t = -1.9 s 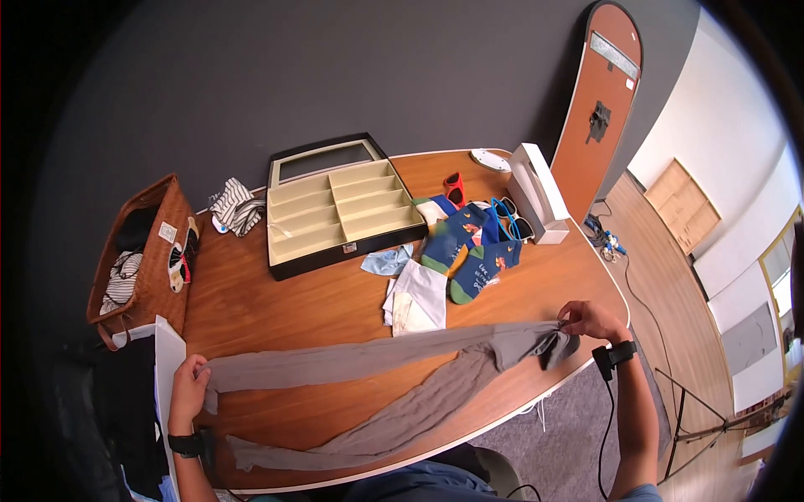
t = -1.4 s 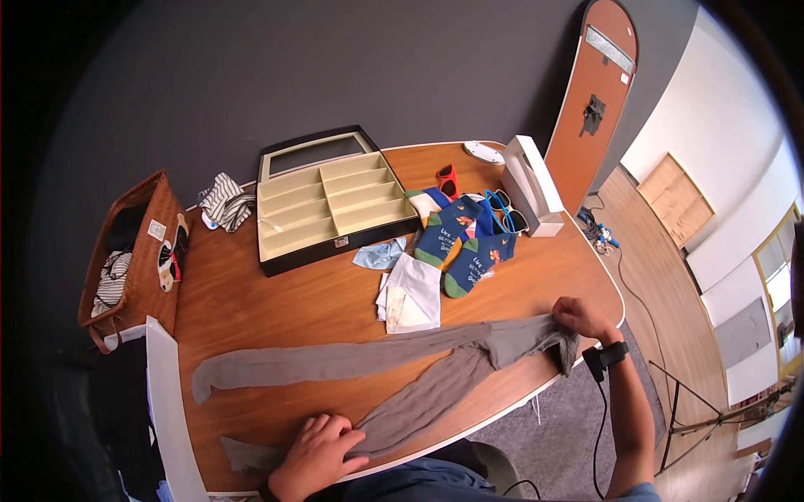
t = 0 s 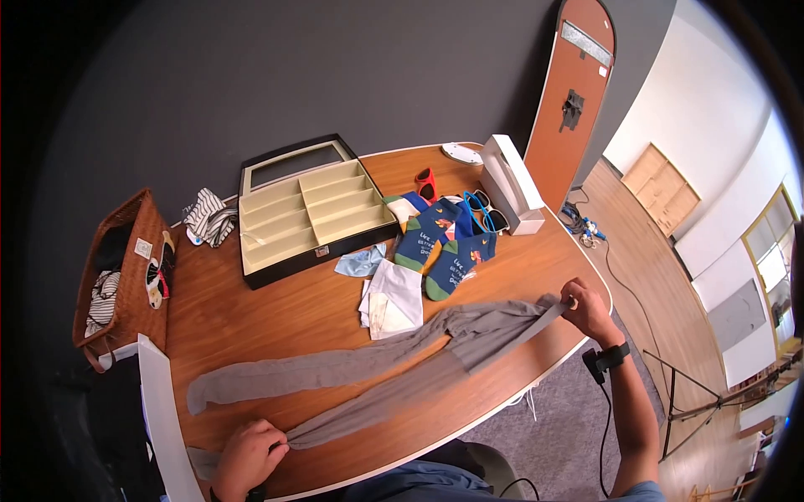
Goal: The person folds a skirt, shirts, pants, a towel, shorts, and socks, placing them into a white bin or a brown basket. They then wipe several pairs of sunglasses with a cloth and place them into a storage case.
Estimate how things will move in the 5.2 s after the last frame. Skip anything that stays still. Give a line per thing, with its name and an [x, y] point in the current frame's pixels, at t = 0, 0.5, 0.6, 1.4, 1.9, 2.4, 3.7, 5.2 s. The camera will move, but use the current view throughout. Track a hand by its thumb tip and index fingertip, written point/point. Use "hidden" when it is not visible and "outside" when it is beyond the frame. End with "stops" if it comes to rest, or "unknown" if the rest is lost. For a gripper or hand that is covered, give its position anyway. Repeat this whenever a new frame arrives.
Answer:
gray tights: [421, 379] [423, 385] [422, 383] [419, 383] [407, 364] [410, 367] [378, 394] [386, 385]
left hand: [286, 450]/[281, 444] [287, 454]/[282, 447] [287, 453]/[282, 446] [288, 446]/[284, 441] [287, 441]/[283, 437] [286, 444]/[281, 440] [232, 395]/[224, 384] [205, 447]/[200, 431]
right hand: [563, 310]/[569, 300] [554, 303]/[553, 298] [551, 293]/[552, 288] [549, 300]/[550, 290] [532, 290]/[528, 280] [565, 294]/[563, 290] [546, 301]/[541, 289] [566, 288]/[563, 281]

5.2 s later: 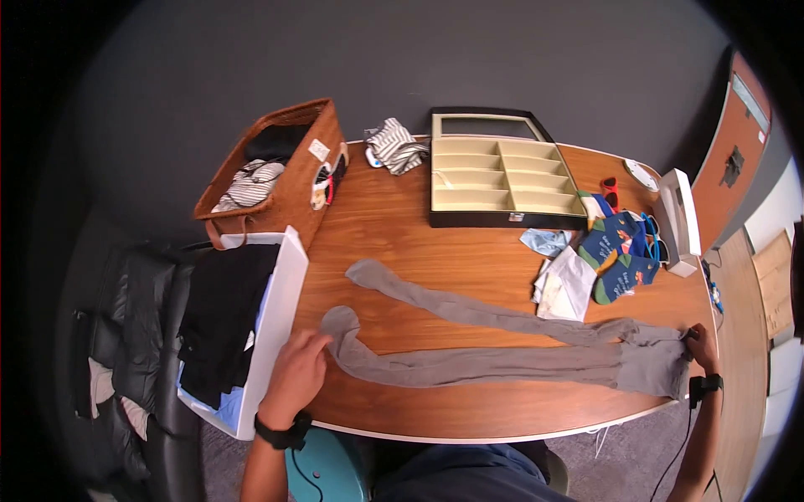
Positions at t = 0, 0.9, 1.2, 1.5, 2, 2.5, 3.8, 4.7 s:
gray tights: [502, 364] [517, 363] [528, 362] [529, 361] [530, 363] [533, 368] [530, 378] [516, 385]
left hand: [321, 358]/[326, 340] [346, 294]/[360, 280] [352, 273]/[356, 270] [314, 279]/[315, 279] [317, 289]/[316, 277] [337, 355]/[333, 334] [347, 272]/[348, 267] [304, 356]/[316, 345]
right hand: [691, 340]/[690, 333] [691, 344]/[689, 339] [694, 344]/[693, 341] [700, 344]/[698, 340] [698, 335]/[706, 326] [687, 377]/[693, 375] [697, 334]/[697, 331] [685, 396]/[688, 390]

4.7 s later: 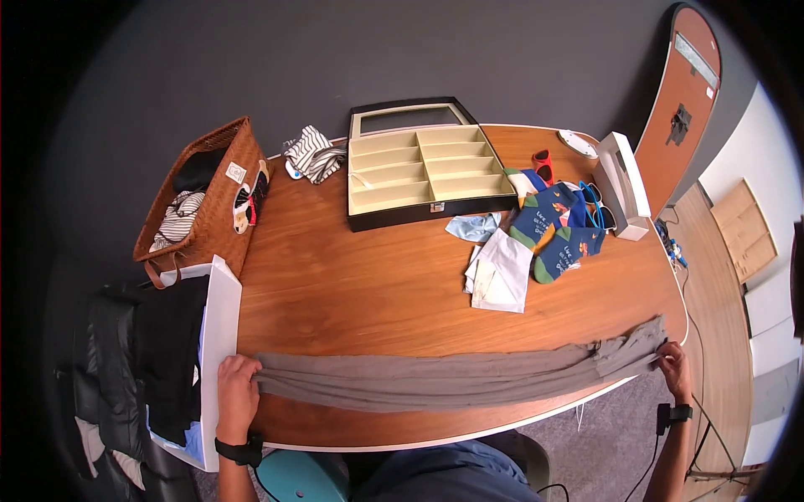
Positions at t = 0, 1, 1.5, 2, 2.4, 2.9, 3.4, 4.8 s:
gray tights: [465, 380] [492, 354] [481, 362] [403, 382] [384, 370] [423, 364] [417, 362] [295, 263]
left hand: [247, 382]/[256, 371] [264, 367]/[261, 365] [303, 371]/[298, 344] [300, 374]/[305, 362] [293, 380]/[287, 354] [382, 370]/[376, 319] [383, 369]/[356, 332] [257, 265]/[232, 224]
right hand: [657, 362]/[659, 355] [674, 311]/[674, 304] [624, 311]/[616, 245] [329, 375]/[313, 336] [464, 345]/[474, 303] [463, 359]/[461, 320] [451, 359]/[456, 314] [365, 337]/[362, 300]

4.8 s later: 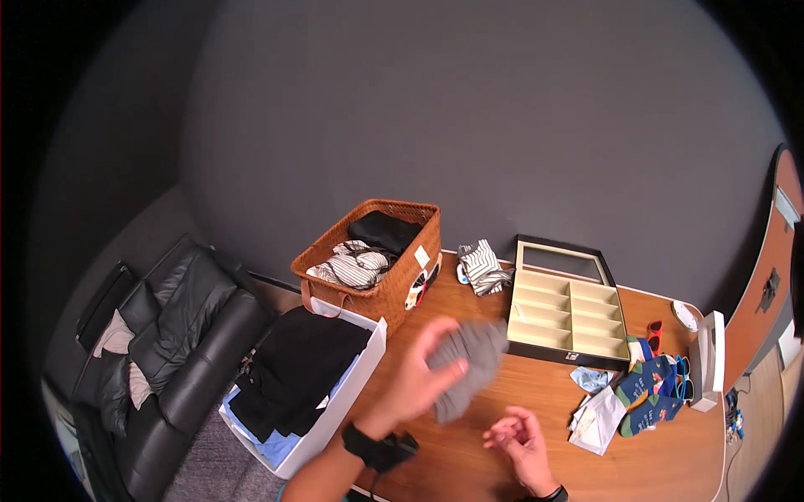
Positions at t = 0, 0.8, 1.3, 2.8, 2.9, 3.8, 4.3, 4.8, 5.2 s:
stack of white cloths: [598, 420] [598, 420] [599, 417] [547, 464] stops
white box base: [701, 370] [701, 370] [701, 370] [716, 363] [723, 359] [534, 420] [540, 417] stops
white box lid: [714, 353] [714, 353] [714, 353] [733, 350] [740, 345] [540, 396] [561, 389] [716, 421] [696, 443]
left hand: [463, 362]/[452, 321] [378, 278]/[382, 275] [492, 347]/[497, 344] [520, 454]/[523, 445] [521, 457]/[524, 446] [515, 493]/[520, 477] [515, 490]/[519, 476] [508, 431]/[512, 425] [494, 291]/[485, 265]
right hand: [499, 437]/[508, 410] [471, 455]/[464, 444] [584, 441]/[598, 418] [713, 401]/[715, 402] [721, 403]/[724, 402] [590, 447]/[593, 427] [616, 407]/[612, 377] [712, 453]/[714, 444] [674, 453]/[685, 433]

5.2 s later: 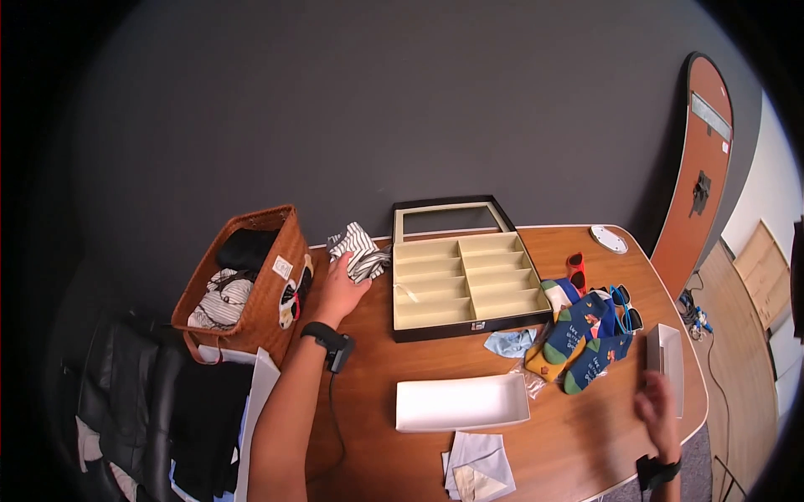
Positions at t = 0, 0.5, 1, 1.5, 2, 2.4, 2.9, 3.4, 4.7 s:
white box base: [462, 403] [449, 399] [455, 369] stops
striped socks with gray toes: [359, 252] [354, 256] [309, 321] [345, 408] [388, 476] [403, 478] [412, 477] [415, 489] [421, 493]
left hand: [367, 280]/[350, 254] [339, 246]/[337, 242] [251, 232]/[254, 219] [236, 340]/[238, 315] [293, 421]/[297, 412] [329, 468]/[314, 442] [323, 479]/[312, 452] [332, 477]/[323, 457] outside
right hand: [637, 402]/[645, 378] [502, 429]/[499, 420] [496, 410]/[500, 384] [425, 481]/[408, 463] [503, 454]/[472, 466] [500, 489]/[496, 478] [513, 443]/[514, 441] [499, 463]/[498, 443] [391, 481]/[391, 445]

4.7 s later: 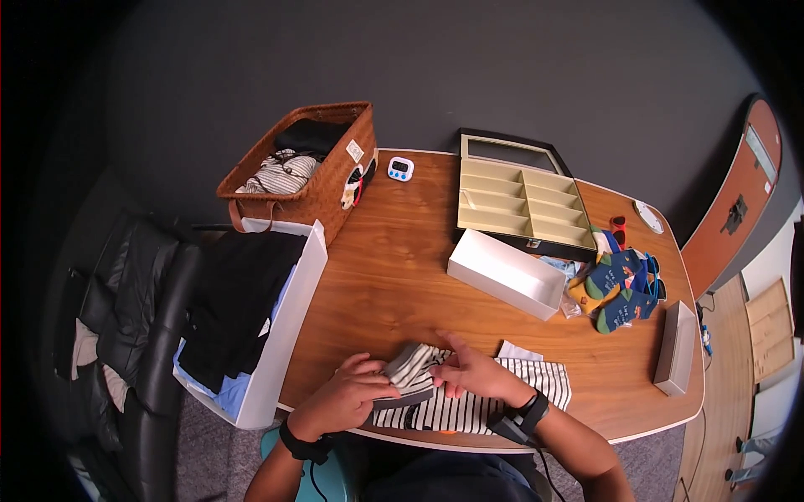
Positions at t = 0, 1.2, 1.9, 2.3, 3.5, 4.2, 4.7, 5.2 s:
striped socks with gray toes: [455, 397] [463, 395] [528, 389] [533, 384] [547, 399] [367, 158] [312, 170] [306, 173]
left hand: [372, 395]/[396, 395] [411, 381]/[414, 362] [491, 395]/[478, 356] [488, 389]/[492, 353] [531, 402]/[541, 359] [346, 160]/[348, 121] [304, 175]/[319, 159] [307, 173]/[319, 164]
right hand: [433, 374]/[435, 339] [445, 408]/[428, 374] [551, 390]/[556, 357] [534, 407]/[534, 381] [544, 397]/[569, 351] [484, 364]/[471, 341] [477, 367]/[463, 353] [471, 375]/[460, 360]

